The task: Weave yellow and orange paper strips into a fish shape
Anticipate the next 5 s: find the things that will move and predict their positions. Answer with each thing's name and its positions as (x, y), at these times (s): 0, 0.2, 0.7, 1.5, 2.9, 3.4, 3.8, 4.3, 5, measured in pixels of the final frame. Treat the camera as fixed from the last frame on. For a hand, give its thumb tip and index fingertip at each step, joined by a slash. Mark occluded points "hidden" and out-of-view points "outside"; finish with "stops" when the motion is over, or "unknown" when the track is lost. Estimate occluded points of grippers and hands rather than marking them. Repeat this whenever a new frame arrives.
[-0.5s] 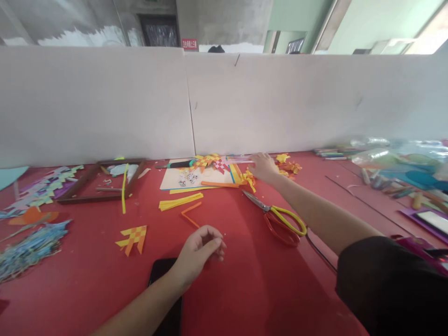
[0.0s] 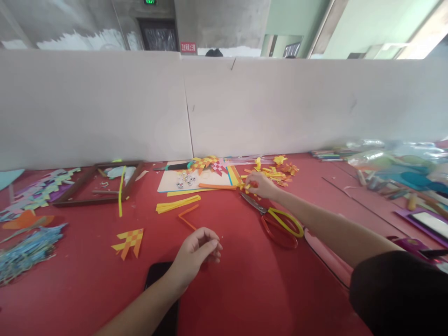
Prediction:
yellow and orange paper scraps: (246, 184) (264, 168) hidden hidden hidden hidden hidden hidden hidden
orange paper strip: hidden hidden hidden (212, 186) (193, 225) (199, 228) (200, 229) (220, 246) (220, 247)
orange paper strip: hidden hidden hidden hidden hidden (213, 186) (217, 205) (230, 242) (233, 247)
left hand: (221, 240)/(215, 244) (220, 238)/(215, 243) (220, 239)/(215, 243) (221, 240)/(216, 244) (204, 223)/(206, 224) (202, 226)/(210, 228) (202, 228)/(209, 228) (234, 256)/(234, 253) (234, 254)/(229, 256)
right hand: (245, 182)/(245, 176) (259, 164)/(261, 160) (277, 140)/(276, 136) (216, 193)/(215, 186) (220, 187)/(219, 189) (216, 191)/(215, 183) (225, 197)/(217, 197) (234, 245)/(223, 240) (238, 243)/(237, 244)

